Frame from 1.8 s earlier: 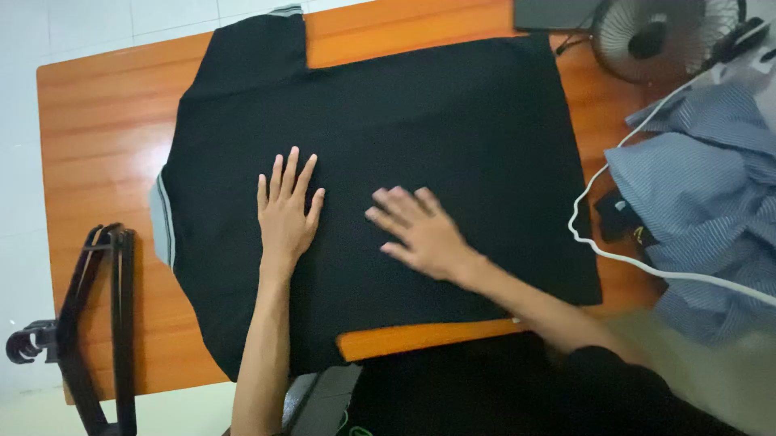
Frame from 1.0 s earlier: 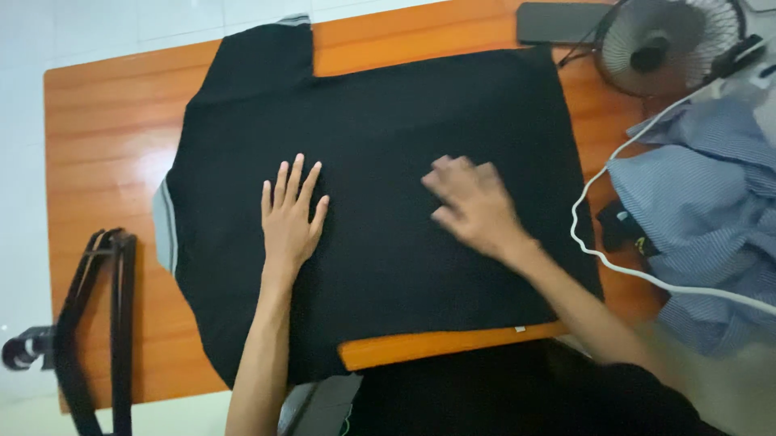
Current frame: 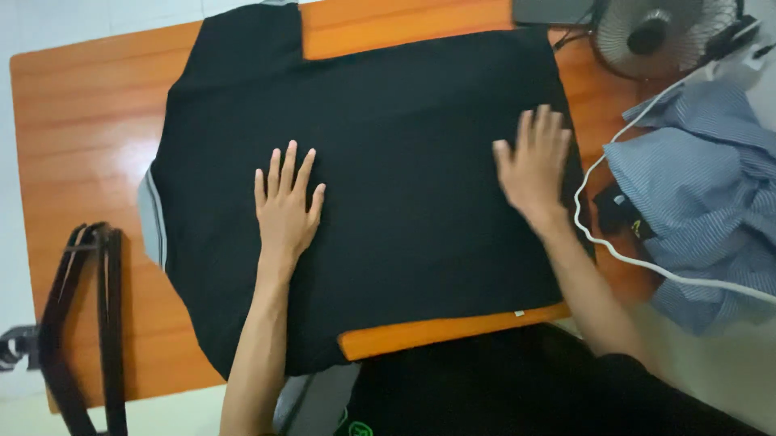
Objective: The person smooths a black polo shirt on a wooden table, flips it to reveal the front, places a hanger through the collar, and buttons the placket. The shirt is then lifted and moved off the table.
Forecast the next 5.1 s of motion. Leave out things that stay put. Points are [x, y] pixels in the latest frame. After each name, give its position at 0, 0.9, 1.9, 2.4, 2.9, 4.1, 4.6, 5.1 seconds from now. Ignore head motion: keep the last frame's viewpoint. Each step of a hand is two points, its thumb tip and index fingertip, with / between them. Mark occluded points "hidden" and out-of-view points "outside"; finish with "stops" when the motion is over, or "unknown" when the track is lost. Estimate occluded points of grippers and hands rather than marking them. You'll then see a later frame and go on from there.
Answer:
left hand: [324, 186]/[314, 153] [340, 226]/[331, 185] [238, 212]/[214, 182] [337, 208]/[324, 169] stops
right hand: [498, 144]/[525, 113] [398, 209]/[391, 168] [441, 80]/[438, 59] [480, 168]/[483, 128] [380, 237]/[369, 195] [366, 266]/[355, 222] [483, 218]/[498, 183] [546, 211]/[556, 177]

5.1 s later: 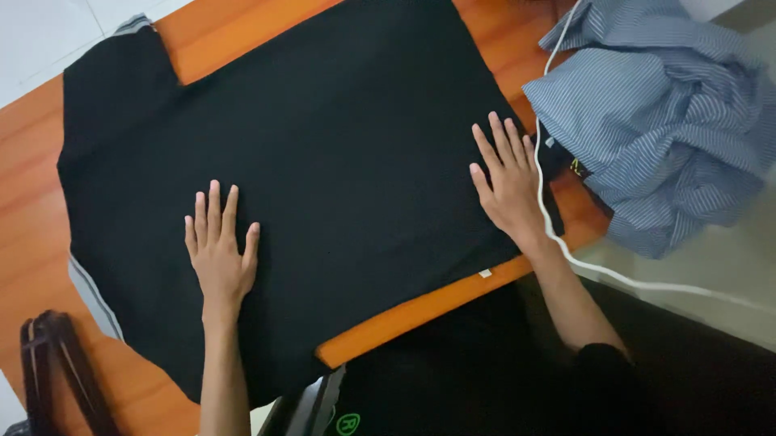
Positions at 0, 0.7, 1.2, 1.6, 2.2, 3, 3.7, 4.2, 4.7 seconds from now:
left hand: [258, 223]/[236, 190] [320, 229]/[303, 190] [204, 287]/[164, 267] [336, 267]/[304, 233] [338, 262]/[304, 230] [227, 247]/[191, 227] [191, 239]/[153, 220] [392, 207]/[380, 169] [260, 162]/[220, 140]
right hand: [475, 164]/[474, 127] [443, 177]/[449, 135] [409, 198]/[394, 160] [397, 198]/[383, 160] [397, 195]/[385, 158] [400, 198]/[388, 160] stops

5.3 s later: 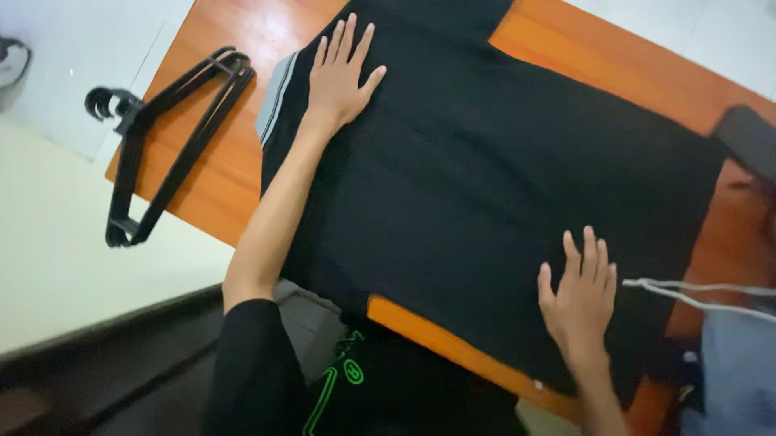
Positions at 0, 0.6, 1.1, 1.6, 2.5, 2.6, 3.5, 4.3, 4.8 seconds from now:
black polo shirt: [467, 188] [449, 174] [452, 171] [443, 172] [452, 171] [448, 171] [447, 170] [450, 167] [454, 172]
left hand: [382, 67]/[369, 24] [372, 74]/[369, 28] [372, 78]/[369, 31] [364, 79]/[362, 34] [473, 84]/[480, 44] [469, 85]/[478, 47] [470, 85]/[479, 46] [375, 108]/[368, 69] [467, 217]/[486, 179]
right hand: [543, 270]/[566, 238] [429, 110]/[443, 68] [506, 134]/[526, 96] [645, 145]/[686, 122] [507, 135]/[529, 101] [451, 146]/[468, 107] [541, 176]/[568, 136] [622, 183]/[655, 160] [623, 193]/[651, 169]

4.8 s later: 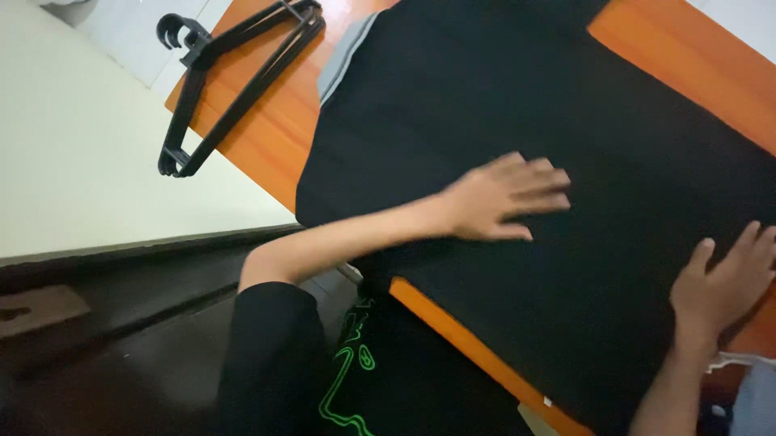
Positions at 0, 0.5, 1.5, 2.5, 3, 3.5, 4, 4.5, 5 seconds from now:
black polo shirt: [524, 182] [533, 184] [532, 185] [543, 194] [544, 193] [543, 185] [539, 184] [540, 186] [544, 189]
left hand: [530, 234]/[564, 199] [443, 106]/[447, 62] [439, 98]/[453, 71] [439, 112]/[457, 80] [509, 97]/[514, 69] [566, 89]/[588, 41] [563, 88]/[581, 45] stops
right hand: [714, 247]/[757, 228] [614, 171]/[621, 143] [452, 189]/[475, 144] [562, 291]/[592, 257] [530, 180]/[575, 145] outside [594, 163]/[627, 126] [492, 195]/[523, 152] [749, 294]/outside

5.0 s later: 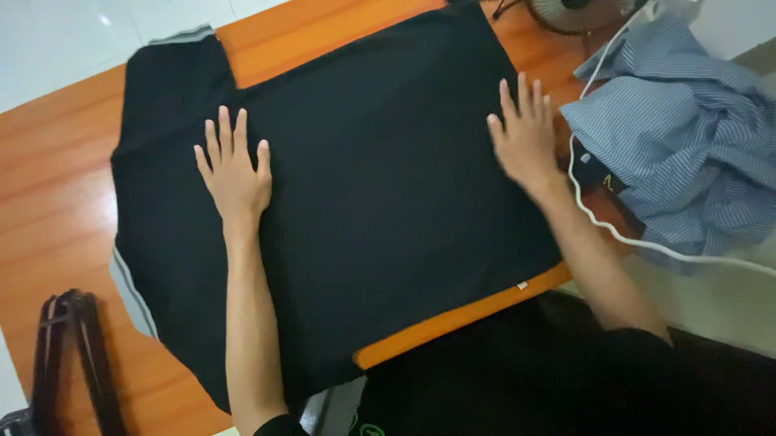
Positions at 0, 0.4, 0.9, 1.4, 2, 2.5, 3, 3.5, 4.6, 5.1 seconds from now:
left hand: [265, 144]/[244, 113] [265, 148]/[244, 117] [267, 145]/[247, 116] [262, 142]/[243, 112] [261, 145]/[241, 116] [246, 146]/[242, 119] [254, 147]/[240, 124] [253, 146]/[236, 118] [254, 139]/[237, 111] [248, 146]/[234, 117]
right hand: [491, 118]/[502, 82] [358, 293]/[332, 266] [391, 253]/[381, 212] [507, 176]/[518, 133] [427, 166]/[425, 127] [261, 230]/[259, 196] [399, 77]/[417, 41] [409, 63]/[408, 28] [341, 129]/[329, 92] [279, 193]/[269, 146]

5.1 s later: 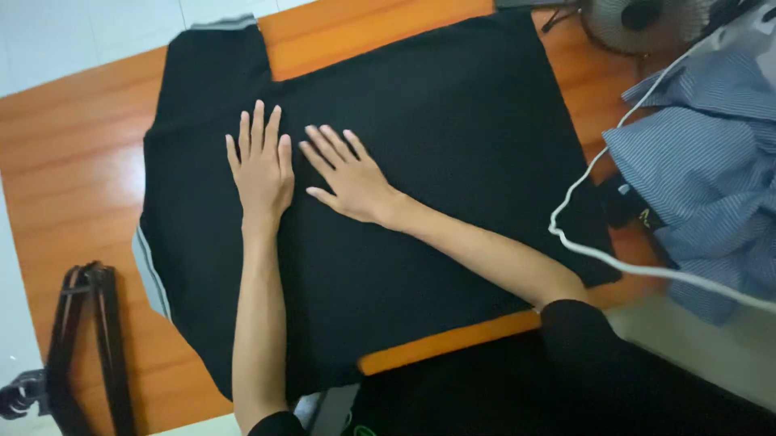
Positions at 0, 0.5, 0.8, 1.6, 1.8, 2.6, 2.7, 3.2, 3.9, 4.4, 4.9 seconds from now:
left hand: [286, 141]/[275, 111] [288, 137]/[271, 107] [284, 137]/[277, 107] [294, 138]/[279, 107] [293, 139]/[278, 107] [292, 141]/[280, 107] [306, 146]/[287, 112] [391, 239]/[378, 194] [400, 256]/[388, 214] [373, 248]/[353, 209] [270, 241]/[228, 224]
right hand: [311, 189]/[306, 142] [441, 80]/[468, 41] [312, 194]/[301, 154] [337, 265]/[310, 231] [470, 160]/[466, 119] [535, 150]/[551, 105] [520, 145]/[542, 105] [463, 180]/[457, 139] [462, 185]/[458, 143] [456, 184]/[449, 147] [450, 184]/[434, 154]

